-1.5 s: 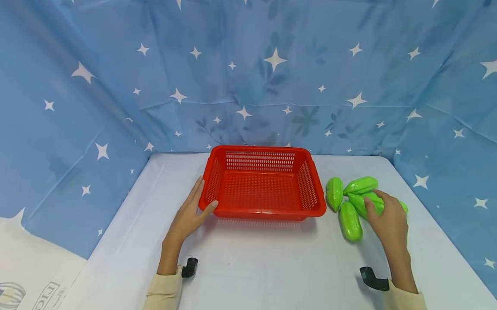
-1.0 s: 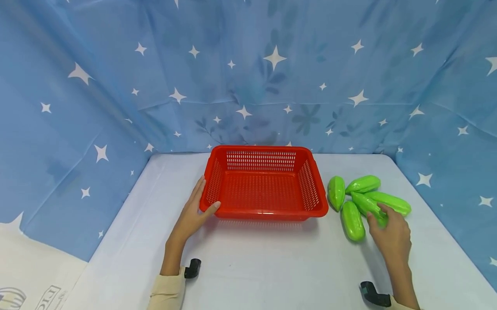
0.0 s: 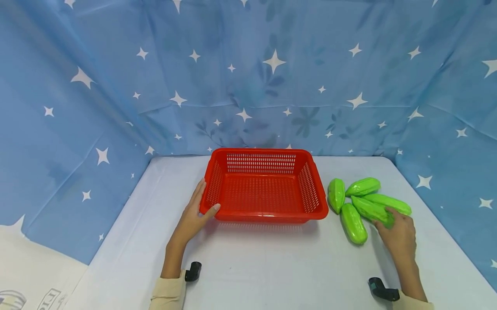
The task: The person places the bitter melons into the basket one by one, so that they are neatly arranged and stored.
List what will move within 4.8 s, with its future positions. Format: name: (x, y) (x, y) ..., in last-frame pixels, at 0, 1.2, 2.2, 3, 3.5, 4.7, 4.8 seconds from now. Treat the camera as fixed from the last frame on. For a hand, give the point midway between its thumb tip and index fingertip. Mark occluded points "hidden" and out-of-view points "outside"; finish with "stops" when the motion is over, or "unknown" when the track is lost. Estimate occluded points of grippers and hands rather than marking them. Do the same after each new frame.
green bitter melon: (373, 211) (372, 211) (372, 197) (332, 168) (299, 157) (242, 168) (238, 170)
right hand: (389, 217) (387, 216) (383, 202) (341, 176) (306, 161) (243, 174) (240, 176)

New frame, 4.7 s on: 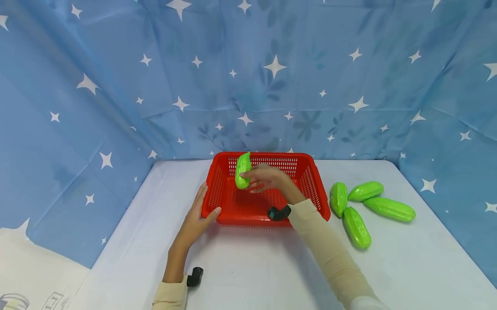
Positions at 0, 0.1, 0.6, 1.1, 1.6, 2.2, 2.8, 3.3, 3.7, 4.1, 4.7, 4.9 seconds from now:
green bitter melon: (243, 171) (239, 173) (232, 177) (231, 180) (229, 183) stops
right hand: (245, 177) (241, 179) (234, 183) (234, 185) (232, 189) (231, 190) (232, 188) (232, 187) (233, 187) (234, 187) (239, 177) (239, 172)

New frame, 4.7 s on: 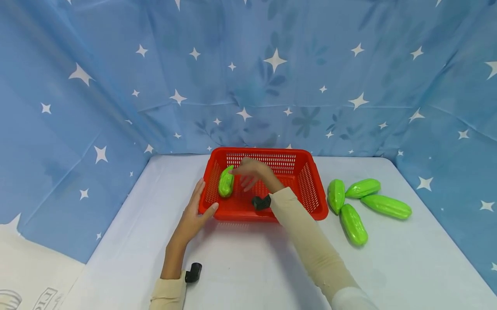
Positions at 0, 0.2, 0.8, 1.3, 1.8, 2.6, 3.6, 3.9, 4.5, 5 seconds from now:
green bitter melon: (387, 206) (387, 206) (387, 206) (387, 206) (387, 206) (386, 206) (387, 207) (389, 209) (389, 204) (380, 193)
right hand: (237, 174) (238, 169) (264, 153) (343, 157) (401, 184) (397, 205) (398, 207) (398, 208) (398, 204) (390, 195)

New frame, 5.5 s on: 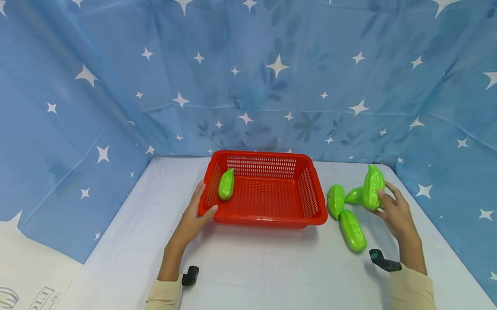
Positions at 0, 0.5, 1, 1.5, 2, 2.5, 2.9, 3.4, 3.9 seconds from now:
green bitter melon: (374, 188) (368, 176) (360, 174) (354, 171) (342, 165) (332, 161) (320, 159) (306, 155) (284, 155)
right hand: (386, 185) (377, 175) (364, 174) (357, 172) (348, 168) (340, 164) (331, 160) (316, 157) (294, 156)

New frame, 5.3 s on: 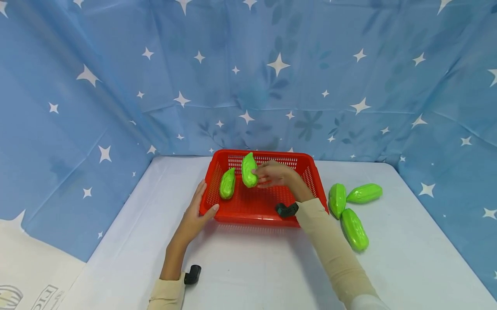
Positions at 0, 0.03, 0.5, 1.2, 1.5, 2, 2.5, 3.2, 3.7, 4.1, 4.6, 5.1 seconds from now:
green bitter melon: (249, 171) (249, 171) (245, 181) (241, 185) stops
right hand: (255, 173) (255, 174) (252, 182) (248, 186) (248, 186) (249, 186) (248, 186) (248, 185) (248, 185) (255, 176) (287, 161) (348, 165)

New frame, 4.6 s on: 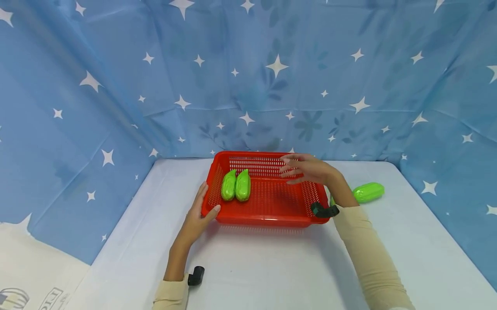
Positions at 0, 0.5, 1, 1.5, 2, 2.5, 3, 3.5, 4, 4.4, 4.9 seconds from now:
green bitter melon: (367, 193) (367, 193) (367, 193) (367, 193) (367, 193) (365, 193) (367, 194) (371, 194) (374, 191) (375, 186) (376, 184)
right hand: (287, 161) (347, 164) (394, 179) (394, 186) (380, 190) (377, 193) (377, 195) (379, 196) (382, 193) (385, 189) (384, 182)

